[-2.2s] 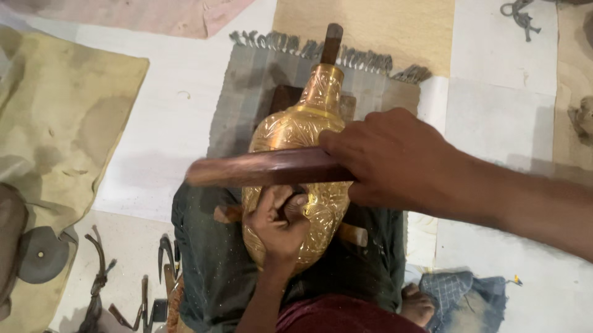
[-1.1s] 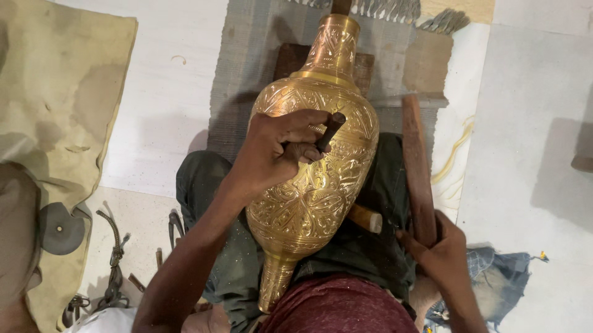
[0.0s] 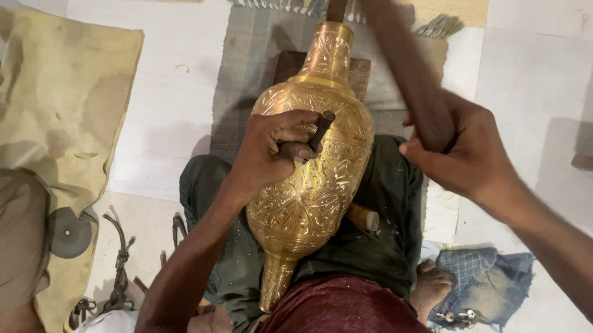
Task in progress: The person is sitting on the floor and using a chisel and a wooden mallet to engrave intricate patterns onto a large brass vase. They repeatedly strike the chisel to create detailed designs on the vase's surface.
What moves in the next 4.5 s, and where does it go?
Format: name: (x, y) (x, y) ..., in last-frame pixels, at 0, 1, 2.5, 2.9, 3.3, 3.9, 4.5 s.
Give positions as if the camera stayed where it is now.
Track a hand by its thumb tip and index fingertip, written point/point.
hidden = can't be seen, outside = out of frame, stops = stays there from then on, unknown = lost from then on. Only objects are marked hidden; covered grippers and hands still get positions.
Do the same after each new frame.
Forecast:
long wooden mallet stick: (406, 65) (396, 107) (397, 130) (348, 168) (423, 147) (366, 201) (395, 205)
small dark metal chisel: (319, 132) (308, 172) (316, 199) (322, 200) (328, 206) (336, 222) (341, 239)
left hand: (289, 161)/(317, 117) (282, 192)/(309, 158) (298, 214)/(313, 203) (300, 216)/(313, 213) (311, 221)/(323, 208) (316, 228)/(336, 214) (317, 241)/(339, 236)
right hand: (409, 154)/(412, 131) (383, 194)/(401, 178) (395, 221)/(402, 202) (413, 242)/(408, 214) (413, 249)/(414, 222) (427, 275)/(432, 248) (426, 297)/(432, 279)

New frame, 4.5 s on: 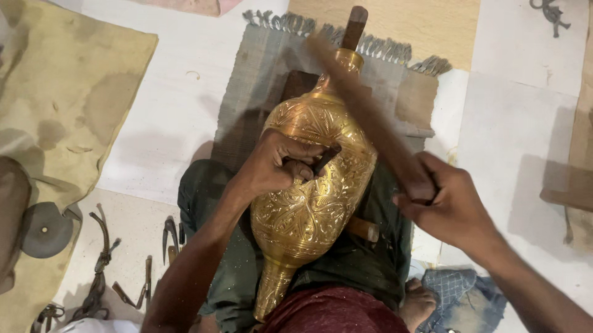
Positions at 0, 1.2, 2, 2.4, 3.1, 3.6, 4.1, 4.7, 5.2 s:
long wooden mallet stick: (372, 120) (391, 187) (480, 203) (446, 129) (360, 105) (294, 86) (261, 83) (283, 119) (249, 82)
small dark metal chisel: (324, 160) (343, 191) (344, 143) (341, 142) (320, 146) (304, 154) (300, 160) (294, 156) (288, 147)
left hand: (303, 164)/(322, 156) (311, 205)/(338, 183) (351, 158)/(349, 128) (349, 163)/(346, 126) (321, 171)/(316, 128) (307, 178)/(305, 141) (303, 182)/(300, 148) (296, 176)/(291, 143) (291, 168)/(289, 137)
right hand: (397, 203)/(402, 185) (416, 262)/(426, 244) (431, 261)/(441, 244) (436, 221)/(451, 198) (462, 125)/(451, 105) (407, 134)/(389, 93) (377, 143)/(358, 106) (370, 129)/(355, 103) (346, 116)/(331, 78)

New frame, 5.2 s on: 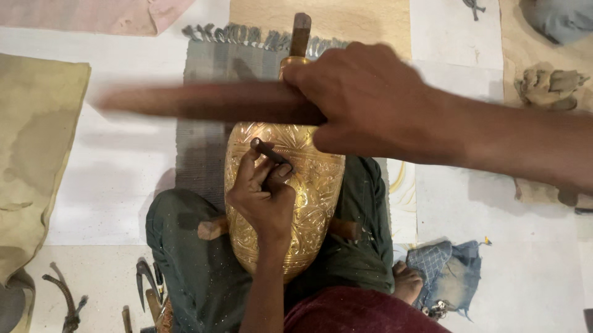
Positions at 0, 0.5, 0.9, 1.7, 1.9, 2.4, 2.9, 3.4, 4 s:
long wooden mallet stick: (227, 102) (205, 87) (241, 130) (263, 145) (197, 96) (210, 114) (253, 153) (279, 167) (268, 127)
small dark metal chisel: (271, 154) (267, 154) (265, 163) (268, 171) (267, 169) (270, 179) (271, 185) (276, 190) (277, 191)
left hand: (277, 174)/(271, 145) (274, 173)/(265, 145) (271, 182)/(257, 151) (273, 186)/(264, 157) (273, 190)/(267, 161) (274, 195)/(275, 170) (273, 197)/(276, 177) (273, 203)/(274, 181) (271, 212)/(278, 182)
right hand: (324, 119)/(303, 86) (331, 121)/(315, 97) (334, 130)/(317, 107) (331, 143)/(313, 121) (331, 143)/(312, 119) (332, 153)/(317, 135) (334, 162)/(327, 146) (339, 170)/(325, 146) (334, 181)/(331, 166)

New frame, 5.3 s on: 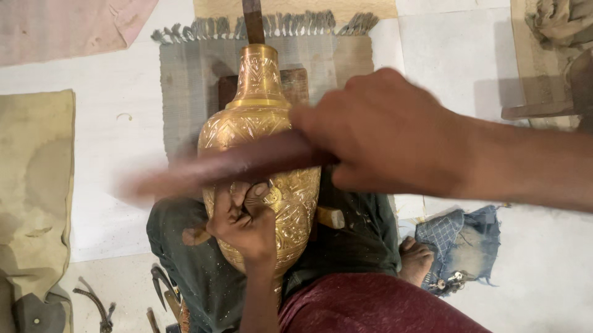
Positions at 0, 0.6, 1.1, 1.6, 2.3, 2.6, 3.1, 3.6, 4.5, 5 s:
long wooden mallet stick: (236, 165) (194, 146) (226, 189) (250, 194) (220, 186) (261, 213) (263, 213) (267, 203) (269, 200) (279, 195)
small dark metal chisel: (255, 181) (253, 197) (257, 207) (260, 212) (262, 219) (266, 223) (266, 225) (266, 224) (270, 224) (273, 223)
left hand: (255, 196)/(248, 182) (264, 214)/(255, 193) (267, 224)/(263, 215) (264, 226)/(262, 212) (267, 234)/(261, 217) (267, 241)/(262, 220) (267, 243)/(268, 224) (266, 244)/(267, 223) (264, 243)/(270, 229) (264, 242)/(272, 223)
right hand: (334, 149)/(311, 120) (329, 166)/(311, 154) (317, 182)/(306, 172) (316, 195)/(308, 180) (318, 204)/(308, 192) (317, 207)/(309, 193) (312, 210)/(306, 198) (314, 217)/(307, 201) (329, 220)/(319, 204) (340, 222)/(332, 209)

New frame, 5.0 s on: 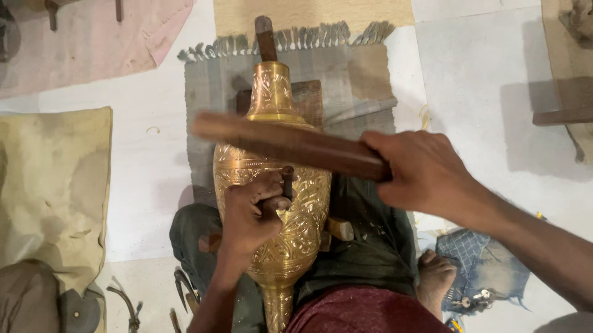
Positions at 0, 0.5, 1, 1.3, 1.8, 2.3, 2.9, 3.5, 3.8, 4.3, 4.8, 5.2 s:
long wooden mallet stick: (296, 146) (401, 145) (408, 214) (408, 184) (476, 137) outside outside outside outside outside outside outside
small dark metal chisel: (287, 185) (237, 160) (259, 121) (287, 147) (305, 143) (299, 97) (242, 38) (219, 12) (207, 0) outside outside outside
left hand: (276, 211)/(286, 185) (253, 171)/(241, 141) (251, 154)/(253, 97) (263, 173)/(289, 125) (280, 159)/(313, 125) (269, 127)/(300, 83) (210, 82)/(243, 16) (184, 71)/outside (167, 60)/outside (150, 60)/outside (128, 37)/outside (121, 26)/outside
right hand: (383, 184)/(371, 165) (377, 209)/(393, 186) (387, 274)/(398, 248) (401, 262)/(412, 238) (433, 235)/(446, 201) (441, 184)/(451, 158) (418, 105)/(426, 66) (404, 107)/(399, 73) (395, 38)/(397, 5) outside outside outside

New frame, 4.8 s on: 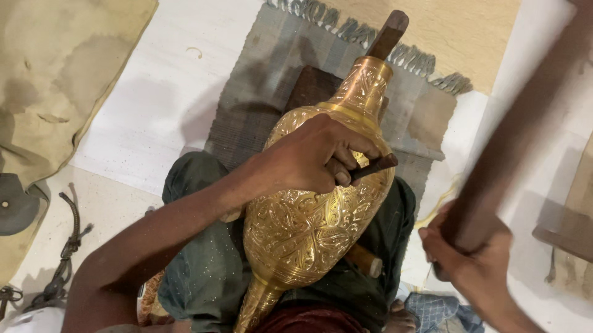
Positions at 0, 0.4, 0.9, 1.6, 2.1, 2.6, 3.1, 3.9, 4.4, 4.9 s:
long wooden mallet stick: (519, 143) (471, 131) (502, 118) (427, 134) (412, 142) (407, 138) (403, 131) (411, 92) (393, 91) (376, 63)
small dark metal chisel: (372, 168) (372, 165) (375, 160) (371, 156) (370, 157) (369, 154) (366, 151) (363, 136) (352, 132) (341, 132)
left hand: (329, 182)/(373, 156) (330, 179)/(373, 153) (331, 173)/(374, 147) (339, 168)/(363, 154) (347, 165)/(364, 150) (340, 164)/(361, 147) (331, 167)/(361, 144) (337, 152)/(362, 126) (334, 149)/(354, 125) (328, 153)/(345, 134)
right hand: (432, 225)/(438, 218) (431, 226)/(440, 217) (446, 219)/(457, 205) (445, 243)/(450, 217) (443, 246)/(445, 227) (454, 242)/(459, 223) (453, 221)/(460, 200) (462, 187)/(462, 161) (466, 168)/(474, 149) (450, 153)/(453, 131)

